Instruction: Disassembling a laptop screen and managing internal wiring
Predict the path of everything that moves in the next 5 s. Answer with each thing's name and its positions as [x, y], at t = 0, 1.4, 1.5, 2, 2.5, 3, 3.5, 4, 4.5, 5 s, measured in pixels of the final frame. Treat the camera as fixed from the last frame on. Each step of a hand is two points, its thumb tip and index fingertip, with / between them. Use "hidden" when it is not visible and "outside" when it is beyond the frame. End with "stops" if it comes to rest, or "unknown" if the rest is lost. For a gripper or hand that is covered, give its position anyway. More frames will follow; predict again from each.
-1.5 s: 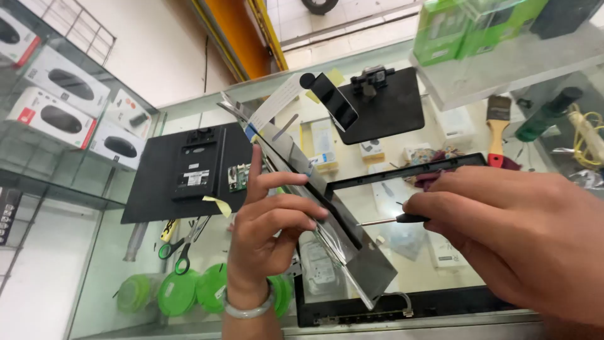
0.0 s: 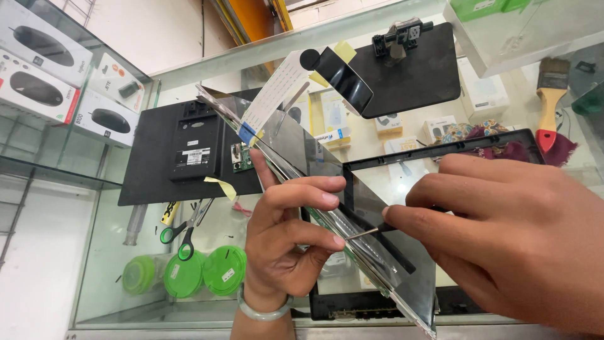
LCD screen panel with ribbon cable: [326, 172] [323, 180] [321, 186] [318, 182] [319, 180] [329, 187] [339, 172] [345, 164] [333, 175] [333, 175]
small black-handled screwdriver: [385, 228] [389, 229] [390, 236] [394, 243] [393, 240] [397, 228] [399, 192] [388, 206] [372, 217] [390, 205]
left hand: [330, 237]/[339, 246] [334, 240]/[346, 261] [335, 243]/[347, 270] [343, 257]/[351, 260] [339, 248]/[351, 262] [332, 236]/[347, 250] [342, 199]/[344, 193] [329, 212]/[334, 216] [330, 202]/[327, 214] [340, 202]/[342, 210]
right hand: [415, 220]/[394, 220] [397, 222]/[411, 208] [393, 226]/[419, 216] [398, 239]/[415, 226] [397, 239]/[411, 225] [401, 228]/[413, 212] [413, 201]/[423, 189] [394, 221]/[415, 212] [393, 224]/[382, 209] [410, 208]/[407, 204]

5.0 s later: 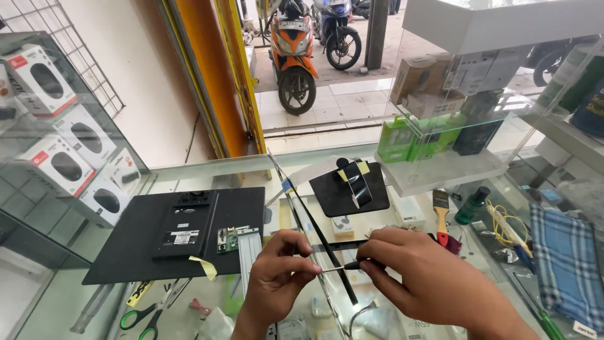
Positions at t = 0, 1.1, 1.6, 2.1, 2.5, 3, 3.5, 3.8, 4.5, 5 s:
right hand: [364, 266]/[361, 267] [366, 265]/[363, 262] [363, 262]/[359, 258] [368, 268]/[356, 254] [362, 255]/[370, 259] [366, 262]/[365, 259] [366, 261]/[369, 262] [367, 260]/[368, 261] [365, 259]/[364, 255] [363, 263]/[368, 262]

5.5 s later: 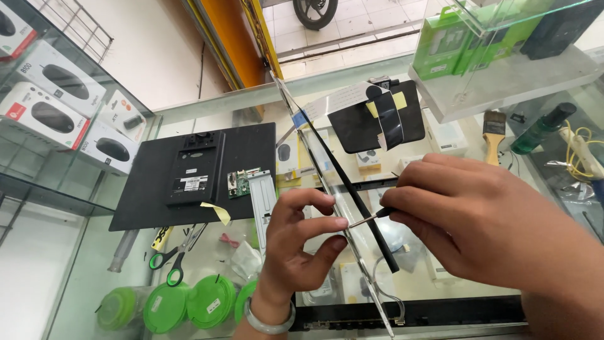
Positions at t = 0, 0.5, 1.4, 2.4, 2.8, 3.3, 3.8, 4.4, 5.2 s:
LCD screen panel with ribbon cable: [338, 194] [342, 183] [300, 191] stops
small black-handled screwdriver: [382, 212] [384, 206] [321, 238] [318, 236] [321, 232] stops
left hand: [340, 237]/[342, 223] [348, 316]/[353, 223] [228, 246]/[279, 252] [227, 244]/[281, 250] [234, 239]/[281, 251] [274, 218]/[271, 209] [276, 222]/[281, 215] [278, 223]/[281, 218] [281, 221]/[280, 221]
right hand: [393, 218]/[388, 207] [395, 213]/[399, 199] [348, 255]/[334, 232] [337, 252]/[328, 230] [340, 243]/[334, 228] [336, 237]/[340, 235] [336, 236]/[342, 234] [334, 236]/[336, 228] [337, 238]/[333, 226]

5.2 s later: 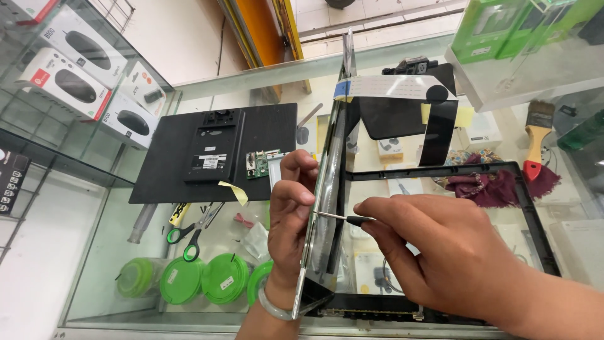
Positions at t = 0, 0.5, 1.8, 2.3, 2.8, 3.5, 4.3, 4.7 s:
LCD screen panel with ribbon cable: [331, 178] [328, 177] [333, 178] [336, 177] [335, 177] [334, 179] [339, 179] [357, 174]
small black-handled screwdriver: [355, 220] [356, 220] [360, 218] [364, 222] [365, 223] [362, 224] [367, 221] [397, 217]
left hand: [308, 206]/[307, 207] [309, 212]/[304, 212] [310, 210]/[312, 213] [314, 214]/[315, 215] [315, 214]/[316, 217] [314, 215]/[318, 218] [318, 215]/[321, 217] [343, 217]/[357, 221]
right hand: [368, 229]/[365, 215] [372, 227]/[384, 219] [368, 221]/[382, 224] [374, 230]/[373, 223] [377, 232]/[379, 225] [373, 234]/[374, 224] [381, 222]/[390, 226] [408, 206]/[420, 214]

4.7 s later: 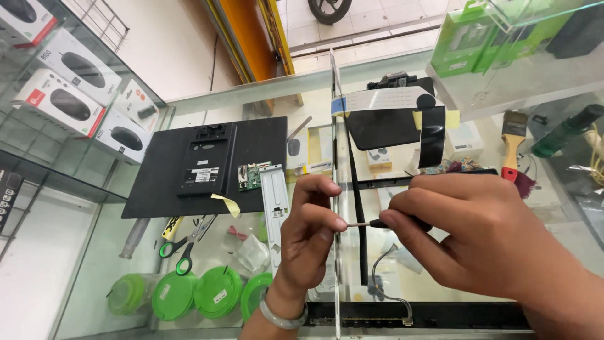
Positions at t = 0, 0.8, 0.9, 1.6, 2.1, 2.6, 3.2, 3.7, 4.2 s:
LCD screen panel with ribbon cable: [340, 184] [339, 185] [336, 187] [322, 189] stops
small black-handled screwdriver: [377, 224] [370, 225] [365, 227] [351, 228] stops
left hand: [328, 225]/[341, 229] [318, 224]/[330, 223] [313, 223]/[326, 225] [305, 222]/[315, 222] [314, 226]/[313, 246] [313, 227]/[314, 253] [316, 227]/[314, 256] stops
right hand: [387, 213]/[399, 220] [380, 225]/[378, 219] [374, 228]/[380, 228] [352, 231]/[361, 227] [367, 224]/[383, 231] [358, 230]/[375, 229] [353, 260]/[368, 214] [359, 236]/[384, 240] [359, 227]/[385, 236]

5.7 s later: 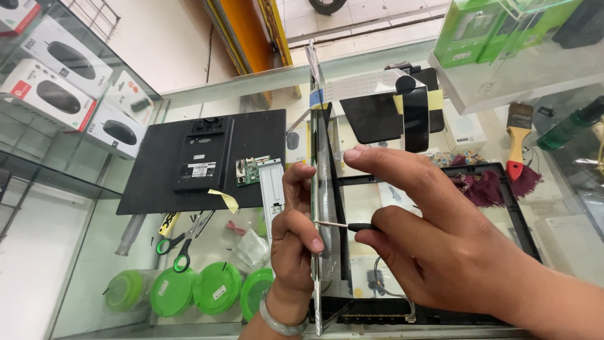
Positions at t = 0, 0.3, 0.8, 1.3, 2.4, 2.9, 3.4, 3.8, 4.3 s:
left hand: [314, 224]/[312, 254] [313, 223]/[312, 254] [314, 223]/[312, 254] [316, 227]/[313, 256] [321, 227]/[317, 260] [315, 226]/[315, 259] [316, 227]/[314, 259] [307, 224]/[287, 176] [307, 222]/[300, 179]
right hand: [364, 234]/[387, 238] [364, 235]/[388, 239] [362, 244]/[375, 240] [365, 231]/[370, 230] [368, 232]/[391, 237] [364, 231]/[389, 237] [366, 234]/[383, 231] [363, 237]/[386, 237] [354, 249]/[368, 220]

